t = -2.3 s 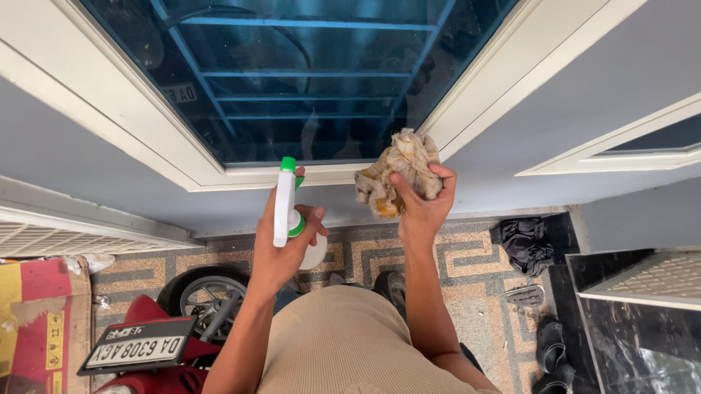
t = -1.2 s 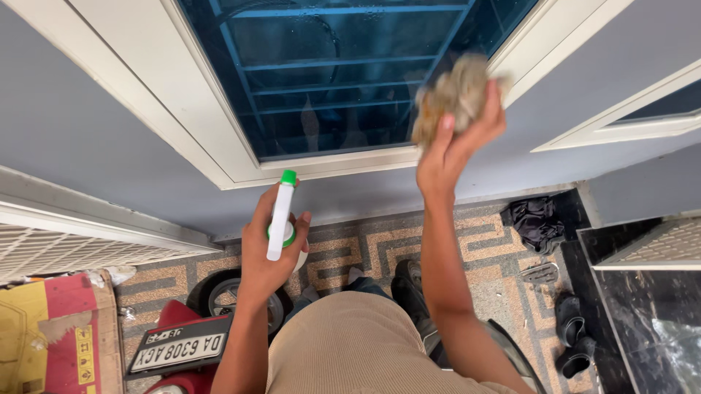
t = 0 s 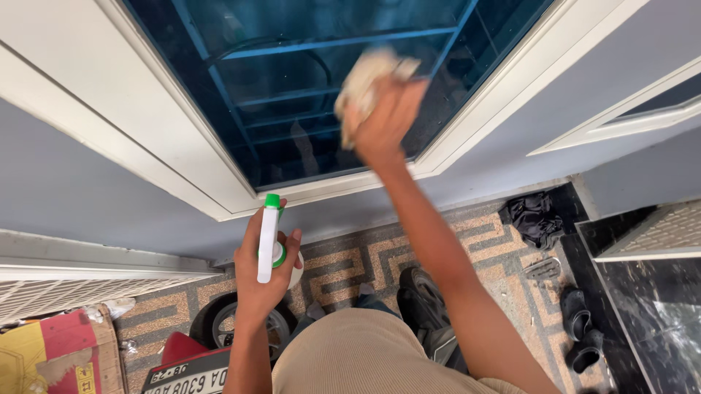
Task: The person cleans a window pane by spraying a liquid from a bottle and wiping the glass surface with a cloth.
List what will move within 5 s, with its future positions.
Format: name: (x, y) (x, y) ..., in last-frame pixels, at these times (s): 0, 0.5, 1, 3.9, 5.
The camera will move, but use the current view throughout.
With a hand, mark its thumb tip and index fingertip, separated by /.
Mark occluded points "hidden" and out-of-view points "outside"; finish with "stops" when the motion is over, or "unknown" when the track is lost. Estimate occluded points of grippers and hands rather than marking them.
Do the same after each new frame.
white spray bottle with green nozzle: (273, 250) (320, 256) (308, 264) (338, 235) (215, 241)
crumpled beige cloth: (370, 90) (434, 33) (345, 67) (465, 20) (251, 10)
left hand: (297, 233)/(282, 200) (339, 235)/(318, 207) (327, 242)/(304, 214) (356, 217)/(339, 187) (241, 220)/(222, 188)
right hand: (350, 98)/(383, 76) (430, 25)/outside (326, 86)/(348, 51) outside (249, 13)/outside

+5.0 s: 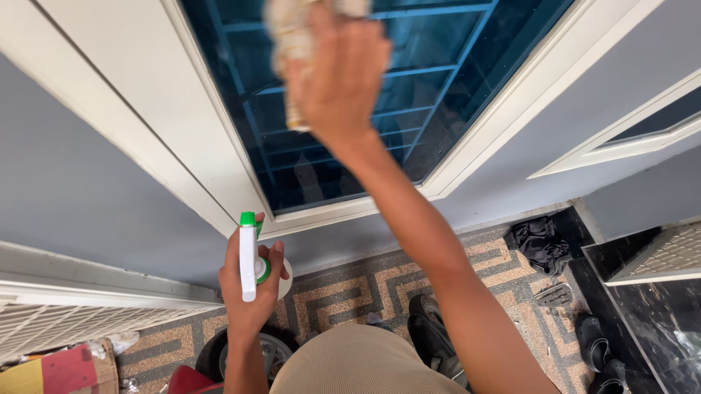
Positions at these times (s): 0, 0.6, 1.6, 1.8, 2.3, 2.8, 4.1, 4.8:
white spray bottle with green nozzle: (255, 266) (343, 244) (399, 255) (394, 258) (375, 260) (317, 269) (348, 266) (357, 271)
crumpled beige cloth: (303, 46) (466, 119) (425, 188) (439, 164) (413, 179) (391, 141) (413, 179) (411, 183)
left hand: (280, 244)/(261, 213) (364, 230)/(351, 199) (412, 245)/(392, 223) (407, 248)/(387, 226) (387, 250)/(366, 228) (332, 254)/(311, 233) (361, 251)/(342, 230) (369, 258)/(347, 240)
right hand: (298, 48)/(325, 7) (462, 113)/(487, 96) (413, 192)/(427, 179) (427, 167)/(444, 154) (400, 183)/(414, 172) (372, 153)/(392, 139) (401, 181)/(416, 169) (398, 186)/(412, 176)

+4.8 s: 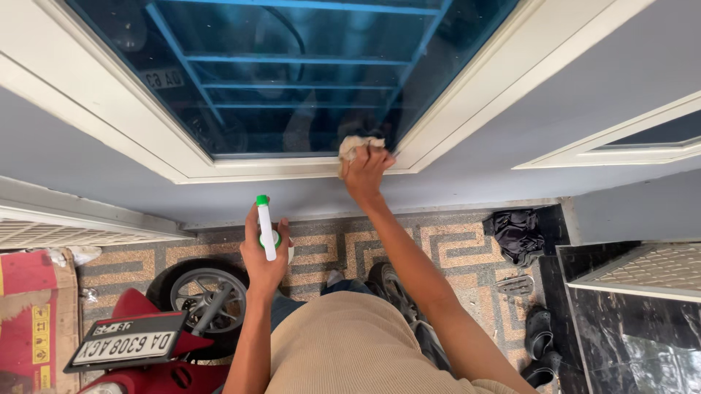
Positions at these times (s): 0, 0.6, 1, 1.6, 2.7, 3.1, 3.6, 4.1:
white spray bottle with green nozzle: (268, 235) (159, 225) (117, 221) (52, 222) (109, 216) (143, 219) (184, 218) (243, 220)
crumpled beige cloth: (358, 151) (224, 96) (212, 143) outside (178, 125) (232, 139) (306, 2) (320, 142)
left hand: (284, 223)/(263, 200) (179, 206)/(153, 182) (142, 206)/(115, 179) (83, 201)/(51, 171) (136, 200)/(113, 169) (169, 202)/(149, 172) (209, 202)/(189, 171) (262, 206)/(245, 176)
right hand: (347, 152)/(358, 144) (213, 108)/(222, 97) (202, 149)/(203, 140) (29, 9)/outside (166, 133)/(171, 123) (224, 148)/(227, 138) (302, 0)/outside (311, 147)/(322, 136)

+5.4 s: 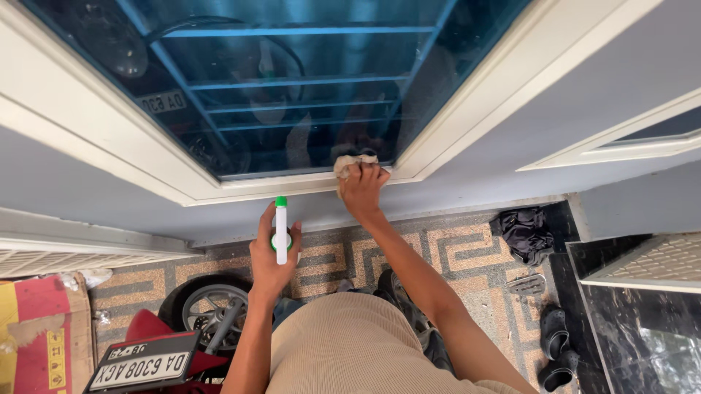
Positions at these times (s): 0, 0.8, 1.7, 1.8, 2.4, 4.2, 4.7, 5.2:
white spray bottle with green nozzle: (282, 238) (148, 247) (180, 222) (202, 218) (222, 221) (202, 220) (255, 219) (291, 219)
crumpled beige cloth: (353, 166) (212, 168) outside outside (395, 62) hidden (435, 49) (401, 110)
left hand: (296, 225)/(277, 199) (170, 231)/(141, 206) (206, 204)/(186, 173) (227, 203)/(209, 172) (246, 205)/(229, 174) (226, 203)/(211, 173) (276, 204)/(262, 173) (310, 203)/(297, 173)
right hand: (340, 173)/(349, 161) (208, 174)/(203, 166) outside outside (384, 60)/(416, 43) unknown

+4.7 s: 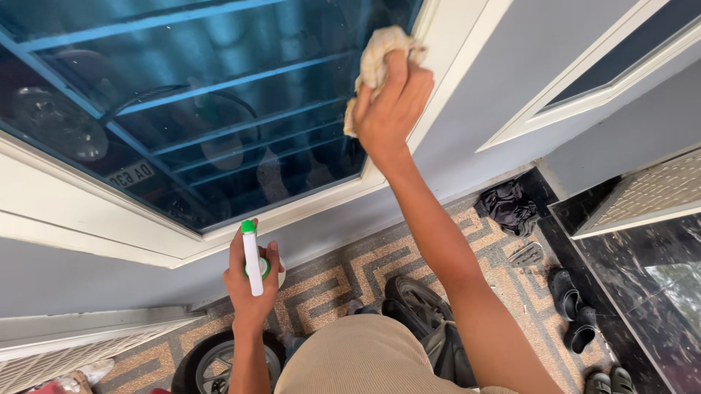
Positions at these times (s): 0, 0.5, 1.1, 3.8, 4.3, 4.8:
white spray bottle with green nozzle: (255, 265) (290, 255) (309, 252) (260, 253) (305, 239) (324, 245)
crumpled beige cloth: (381, 68) (366, 127) (357, 165) hidden (371, 117) (356, 177)
left hand: (273, 245)/(251, 219) (305, 234)/(284, 210) (320, 243)/(301, 223) (281, 238)/(255, 210) (323, 225)/(299, 200) (337, 237)/(317, 217)

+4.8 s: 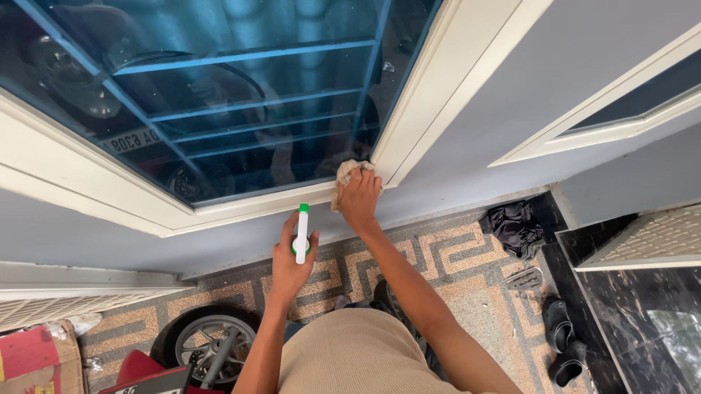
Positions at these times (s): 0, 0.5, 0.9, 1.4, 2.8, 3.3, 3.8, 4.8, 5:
white spray bottle with green nozzle: (301, 241) (273, 255) (202, 260) (150, 267) (232, 252) (261, 246) (269, 240) (272, 237) (275, 236)
crumpled beige cloth: (349, 177) (347, 188) (329, 163) (221, 74) hidden (351, 140) (353, 122) (357, 78) (308, 122)
left hand: (316, 235)/(299, 211) (295, 241)/(277, 208) (233, 242)/(214, 207) (181, 248)/(164, 215) (258, 236)/(243, 206) (284, 233)/(267, 204) (291, 226)/(276, 197) stops
right hand: (340, 182)/(351, 168) (341, 188)/(350, 180) (327, 160)/(339, 148) (213, 86)/(224, 62) unknown

